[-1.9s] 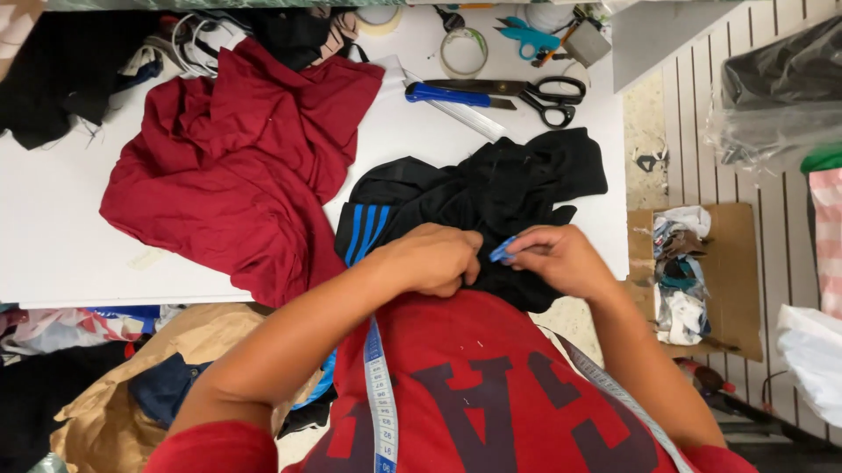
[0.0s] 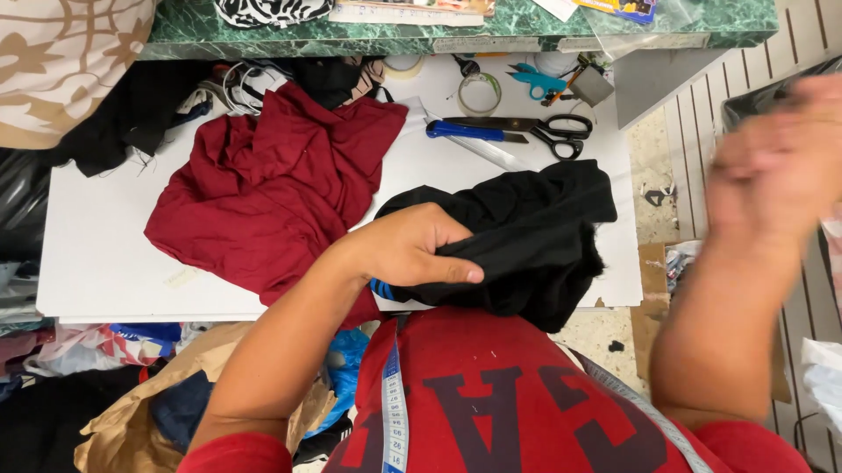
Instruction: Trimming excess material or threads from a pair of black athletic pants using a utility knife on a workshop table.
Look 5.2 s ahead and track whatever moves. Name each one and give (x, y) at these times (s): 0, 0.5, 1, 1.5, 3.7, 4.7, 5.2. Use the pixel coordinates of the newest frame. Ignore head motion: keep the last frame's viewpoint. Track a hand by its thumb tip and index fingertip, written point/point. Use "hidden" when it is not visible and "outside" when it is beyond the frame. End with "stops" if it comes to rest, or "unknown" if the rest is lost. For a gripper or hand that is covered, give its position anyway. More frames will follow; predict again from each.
black athletic pants with blue stripes: (513, 239) (502, 240) (540, 269) (500, 227) (508, 234) (500, 226) (503, 235)
left hand: (483, 273)/(454, 279) (417, 254)/(421, 233) (723, 190)/(728, 212) (429, 202)/(439, 217) unknown

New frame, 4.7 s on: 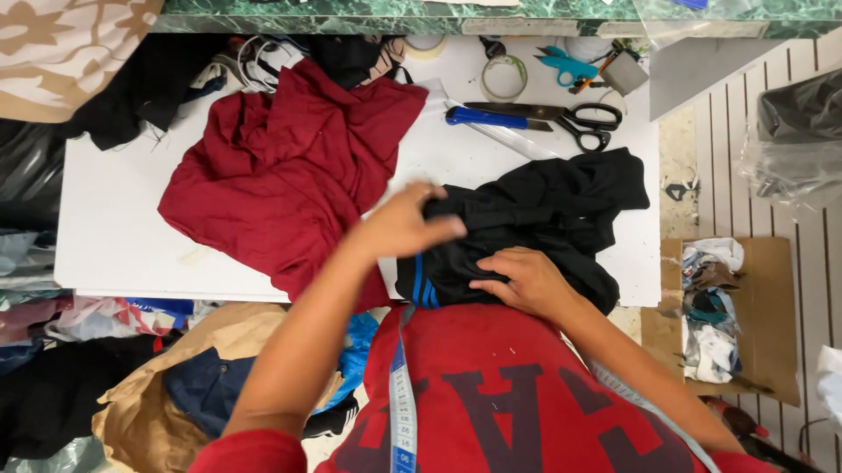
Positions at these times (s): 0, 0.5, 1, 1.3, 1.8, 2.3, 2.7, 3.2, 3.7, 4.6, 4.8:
bundle of black thread: hidden hidden (81, 152) (290, 185) (368, 191) (397, 202) (419, 211) (445, 222) (407, 217) (333, 207) (313, 202)
left hand: (442, 207)/(429, 203) (356, 166)/(387, 185) (57, 143)/(62, 166) (269, 188)/(319, 153) (391, 198)/(400, 213) (432, 243)/(420, 249) (452, 258)/(440, 256) (458, 231)/(459, 238) (399, 275)/(376, 272) (282, 173)/(309, 186) (443, 271)/(415, 263)
right hand: (478, 283)/(478, 267) (504, 280)/(506, 273) (504, 276)/(510, 260) (500, 277)/(512, 256) (503, 275)/(514, 262) (508, 275)/(515, 266) (500, 276)/(510, 266) (483, 283)/(501, 269) (504, 294)/(530, 297) (505, 307)/(523, 297) (465, 296)/(475, 268)

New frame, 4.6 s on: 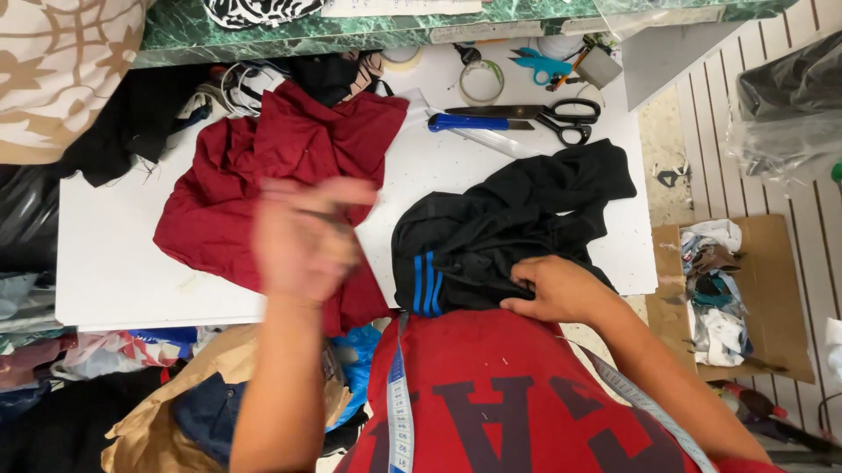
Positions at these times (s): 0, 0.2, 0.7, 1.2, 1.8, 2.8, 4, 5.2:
bundle of black thread: (322, 219) (303, 216) (254, 208) (206, 200) (395, 265) hidden (93, 194) hidden
left hand: (269, 190)/(297, 200) (438, 274)/(410, 269) (359, 272)/(342, 245) (188, 211)/(196, 181) (401, 288)/(383, 285) unknown
right hand: (503, 305)/(521, 294) (461, 297)/(469, 269) (475, 301)/(468, 290) (515, 296)/(502, 289) (516, 296)/(510, 296) (515, 302)/(518, 300) (490, 304)/(503, 310) (496, 297)/(496, 301)

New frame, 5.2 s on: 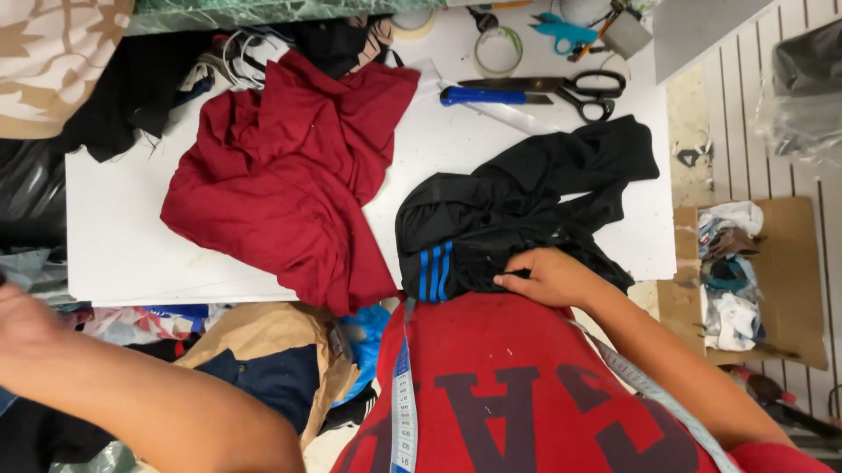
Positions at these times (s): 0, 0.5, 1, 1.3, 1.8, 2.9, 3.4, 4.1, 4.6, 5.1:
black athletic pants with blue stripes: (516, 217) (519, 219) (513, 227) (522, 224) (532, 215) (524, 226) (533, 212) (512, 229) (525, 232) (540, 234)
bundle of black thread: hidden hidden hidden (56, 254) hidden hidden (464, 239) (245, 205) (425, 211) (93, 145)
left hand: (25, 255)/(17, 241) (449, 244)/(436, 259) (259, 228)/(265, 228) (46, 270)/(49, 240) (522, 237)/(509, 263) (337, 238)/(328, 252) (465, 245)/(478, 276) (175, 193)/(231, 199) (427, 227)/(441, 254) (126, 152)/(150, 147)
right hand: (504, 281)/(504, 285) (505, 281)/(507, 289) (500, 289)/(503, 292) (502, 285)/(514, 295) (481, 303)/(500, 277) (604, 292)/(606, 234) (535, 268)/(541, 233) (611, 305)/(595, 310) (630, 237)/(620, 255) (729, 231)/(721, 238)

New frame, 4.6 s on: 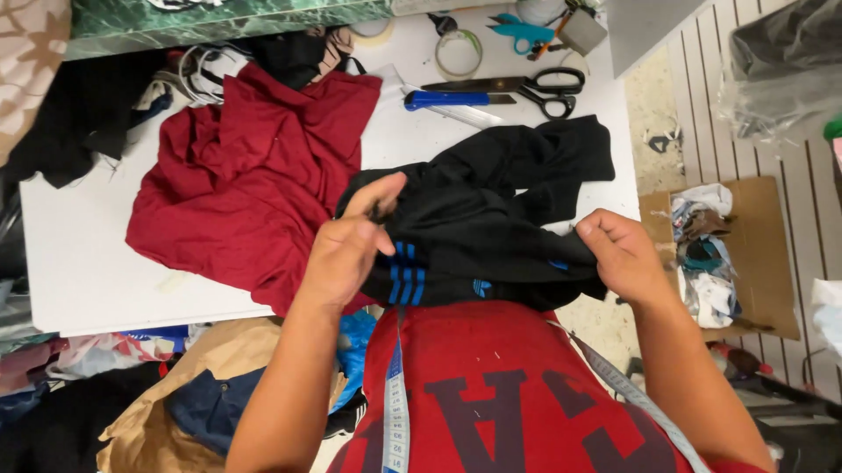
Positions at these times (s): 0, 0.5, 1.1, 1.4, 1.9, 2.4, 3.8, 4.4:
black athletic pants with blue stripes: (480, 226) (506, 226) (515, 216) (515, 216) (523, 236) (542, 233) (470, 223) (466, 224)
bundle of black thread: (379, 212) (28, 165) (530, 267) (799, 263) hidden hidden hidden hidden
left hand: (382, 228)/(399, 254) (64, 170)/(92, 163) (497, 291)/(514, 270) (388, 223)/(395, 219) (567, 197)/(579, 163) (398, 181)/(392, 212) (412, 206)/(419, 230) (443, 214)/(462, 196)
right hand: (588, 225)/(579, 242) (684, 212)/(677, 219) (544, 266)/(542, 272) (817, 314)/(841, 337) (599, 233)/(605, 216) (711, 217)/(693, 230) unknown

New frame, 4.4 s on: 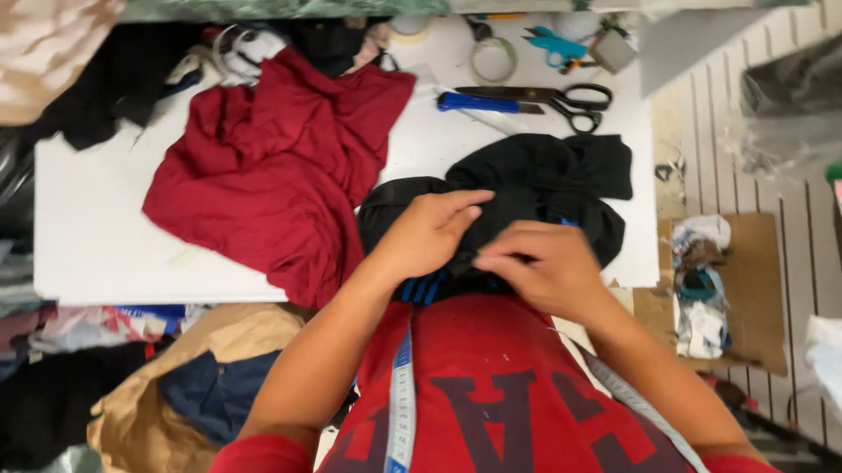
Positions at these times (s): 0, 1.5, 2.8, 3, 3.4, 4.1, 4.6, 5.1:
black athletic pants with blue stripes: (507, 213) (528, 227) (475, 234) (471, 231) (502, 201) (496, 182) (494, 190) (501, 190)
left hand: (471, 207)/(489, 192) (501, 157)/(510, 157) (462, 219)/(463, 222) (494, 236)/(499, 228) (510, 231)/(525, 230) (503, 227)/(519, 235) (499, 236)/(508, 248) (476, 198)/(518, 223)
right hand: (484, 267)/(489, 268) (664, 118)/(641, 145) (512, 232)/(514, 201) (515, 230)/(520, 240) (528, 223)/(531, 224) (536, 241)/(543, 232) (635, 198)/(618, 222) (535, 245)/(545, 229)

